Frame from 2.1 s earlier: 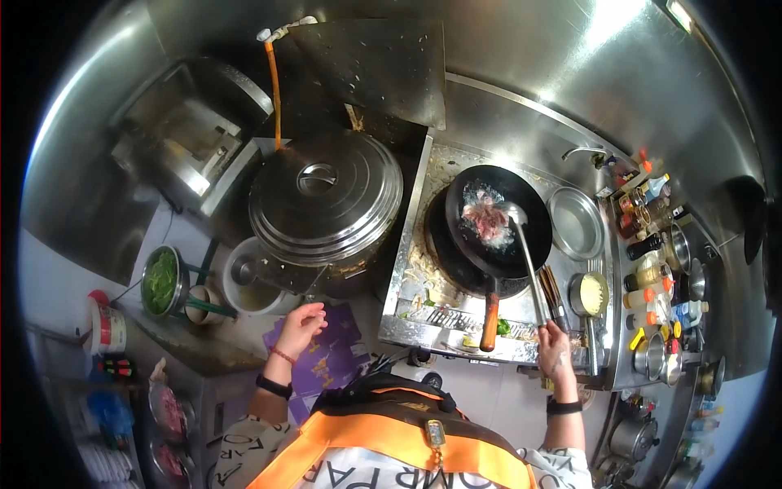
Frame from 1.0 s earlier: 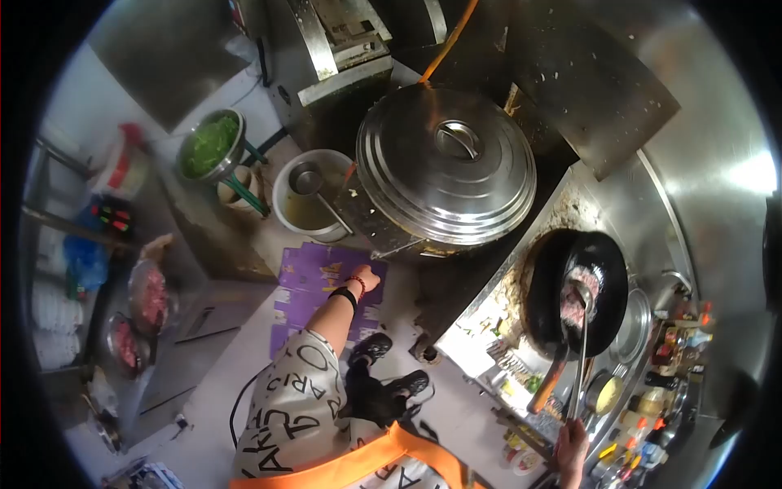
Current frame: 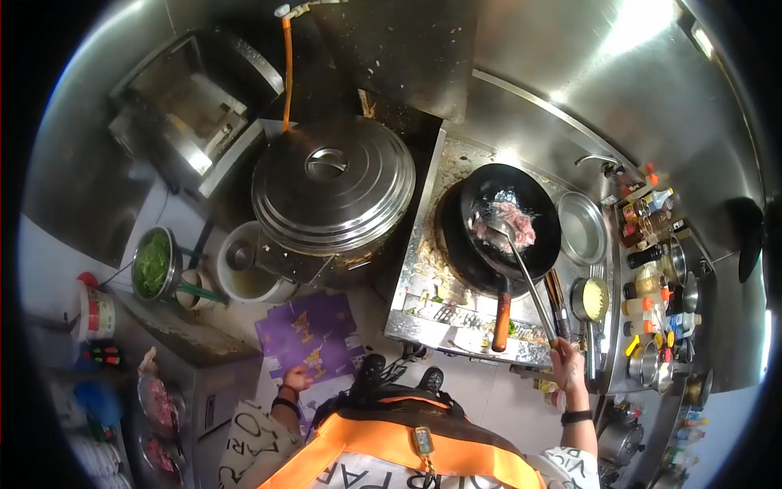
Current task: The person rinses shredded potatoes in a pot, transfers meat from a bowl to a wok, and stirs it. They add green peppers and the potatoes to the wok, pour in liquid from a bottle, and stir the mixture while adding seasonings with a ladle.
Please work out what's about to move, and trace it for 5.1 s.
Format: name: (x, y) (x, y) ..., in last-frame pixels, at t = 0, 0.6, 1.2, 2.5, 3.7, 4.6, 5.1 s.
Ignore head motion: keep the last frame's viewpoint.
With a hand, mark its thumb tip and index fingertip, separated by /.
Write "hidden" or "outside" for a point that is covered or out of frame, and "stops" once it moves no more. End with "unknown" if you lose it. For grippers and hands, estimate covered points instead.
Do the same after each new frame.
long steel ladle with wooden handle: (528, 278) (545, 272) (544, 278) (530, 287) (544, 287) (527, 292) (533, 295)
left hand: (308, 377)/(307, 371) (311, 374)/(309, 366) (316, 364)/(314, 355) (330, 366)/(330, 355) (352, 481)/(356, 465) (429, 381)/(427, 379) (450, 372)/(451, 372)
right hand: (553, 350)/(554, 340) (551, 338)/(550, 335) (553, 340)/(548, 337) (551, 354)/(553, 345) (570, 347)/(569, 341) (557, 356)/(557, 348) (568, 363)/(569, 355)

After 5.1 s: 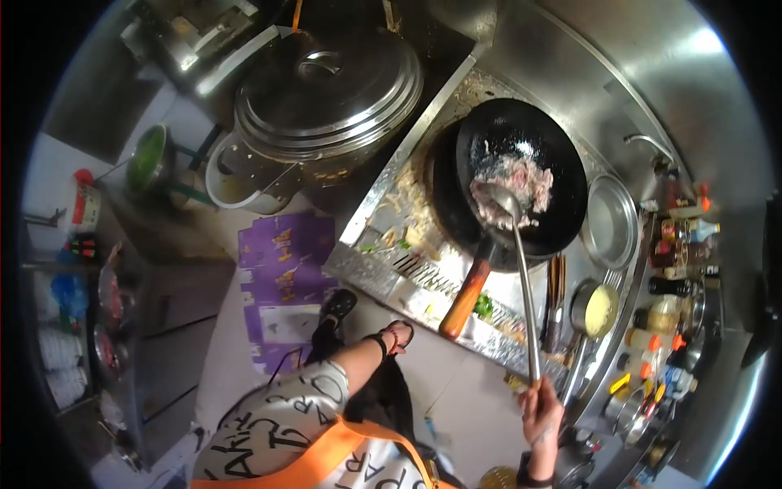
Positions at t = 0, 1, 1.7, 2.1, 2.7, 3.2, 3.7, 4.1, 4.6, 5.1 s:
long steel ladle with wooden handle: (524, 279) (539, 256) (541, 282) (513, 294) (560, 291) (532, 294) (559, 312) (511, 276) (500, 292) (525, 297)
left hand: (409, 335)/(410, 336) (364, 315)/(361, 318) (219, 274)/(223, 275) (227, 259)/(229, 254) (241, 273)/(246, 266) (237, 285)/(240, 283) (243, 286)/(248, 282) (225, 298)/(229, 295) (235, 296)/(236, 300) (239, 294)/(245, 289)
right hand: (537, 387)/(543, 375) (539, 362)/(544, 353) (516, 377)/(520, 371) (511, 396)/(516, 389) (527, 368)/(522, 360) (510, 362)/(509, 355) (522, 392)/(522, 382) (501, 370)/(502, 359) (499, 387)/(502, 376) (507, 372)/(498, 363)

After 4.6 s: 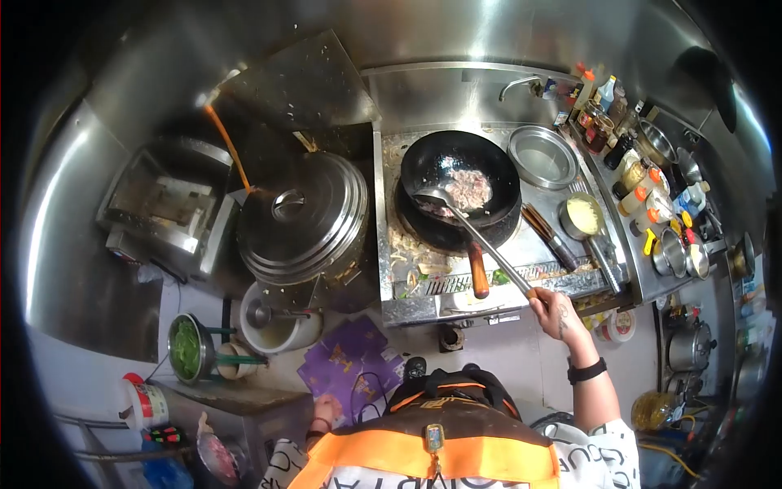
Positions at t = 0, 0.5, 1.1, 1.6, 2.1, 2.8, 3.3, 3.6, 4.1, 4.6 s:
long steel ladle with wooden handle: (484, 243) (500, 235) (488, 238) (490, 229) (477, 206) (479, 235) (480, 224) (483, 208) (479, 222) (508, 219)
right hand: (531, 293)/(530, 288) (529, 282)/(523, 285) (532, 289)/(531, 289) (526, 285)/(521, 289) (496, 252)/(495, 255) (527, 290)/(528, 287) (520, 281)/(520, 277) (506, 262)/(507, 260) (523, 276)/(522, 271) (525, 272)/(525, 272)

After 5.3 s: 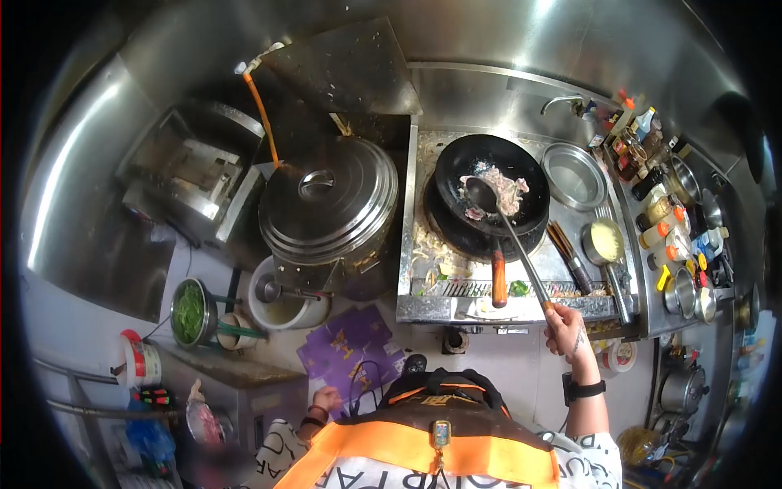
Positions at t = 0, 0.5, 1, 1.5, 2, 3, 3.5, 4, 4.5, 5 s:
long steel ladle with wooden handle: (518, 247) (527, 239) (529, 239) (549, 219) (522, 230) (508, 235) (521, 214) (529, 223) (530, 215) (518, 226)
left hand: (336, 392)/(338, 389) (336, 388)/(337, 383) (334, 391)/(335, 387) (338, 389)/(340, 384) (338, 397)/(341, 395) (343, 385)/(345, 379) (337, 400)/(340, 401) (346, 391)/(347, 387) (337, 411)/(339, 408) (309, 362)/(309, 362)
right hand: (549, 307)/(545, 305) (547, 294)/(543, 296) (552, 297)/(552, 295) (556, 281)/(552, 285) (542, 289)/(541, 287) (552, 295)/(552, 288) (551, 270)/(553, 265) (565, 279)/(569, 270) (571, 277)/(572, 260) (539, 287)/(539, 285)

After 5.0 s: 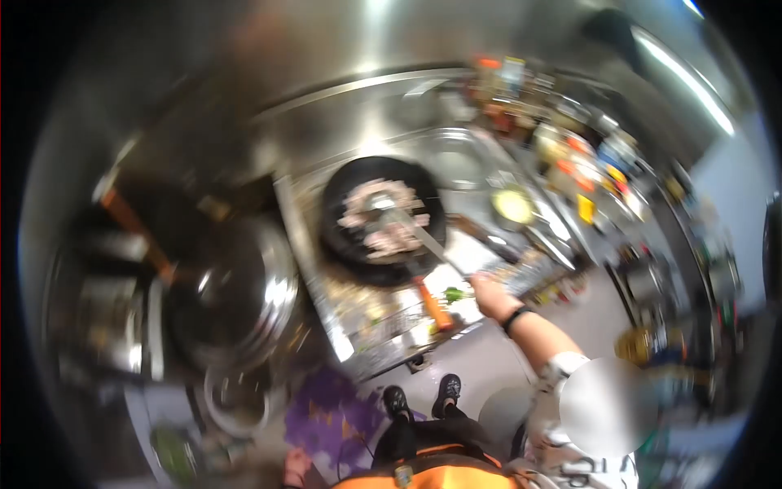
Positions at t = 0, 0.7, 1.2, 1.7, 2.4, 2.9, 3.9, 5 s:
long steel ladle with wooden handle: (424, 237) (429, 248) (429, 248) (429, 248) (429, 248) (429, 248) (424, 221) (463, 249)
left hand: (301, 452)/(302, 452) (347, 380)/(350, 380) (344, 418)/(345, 413) (304, 416)/(305, 411) outside (337, 482)/(334, 478) (322, 442)/(321, 438) (313, 458)/(312, 455)

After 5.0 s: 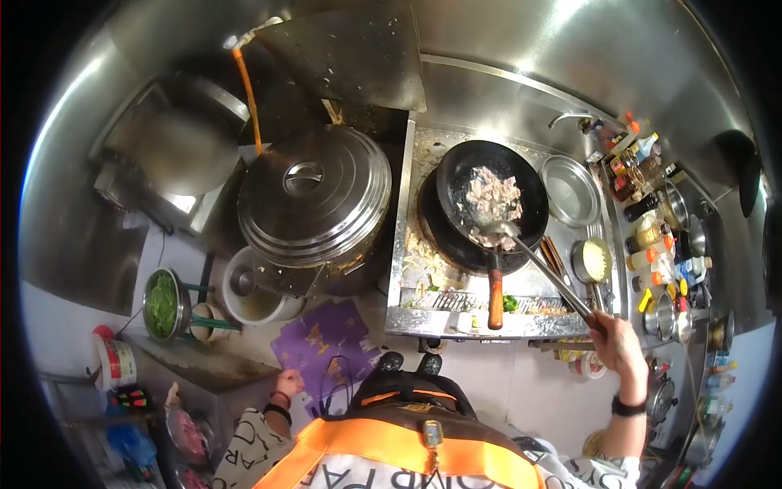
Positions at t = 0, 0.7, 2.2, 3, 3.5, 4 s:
long steel ladle with wooden handle: (546, 270) (532, 242) (568, 282) (508, 254) (525, 272) (525, 272)
left hand: (299, 377)/(300, 373) (308, 378)/(309, 374) (304, 371)/(306, 368) (310, 358)/(313, 357) (394, 310)/(395, 313) (427, 388)/(426, 390)
right hand: (597, 333)/(593, 318) (566, 302)/(567, 297) (610, 354)/(614, 334) (535, 327)/(534, 317) (535, 462)/(534, 465) outside

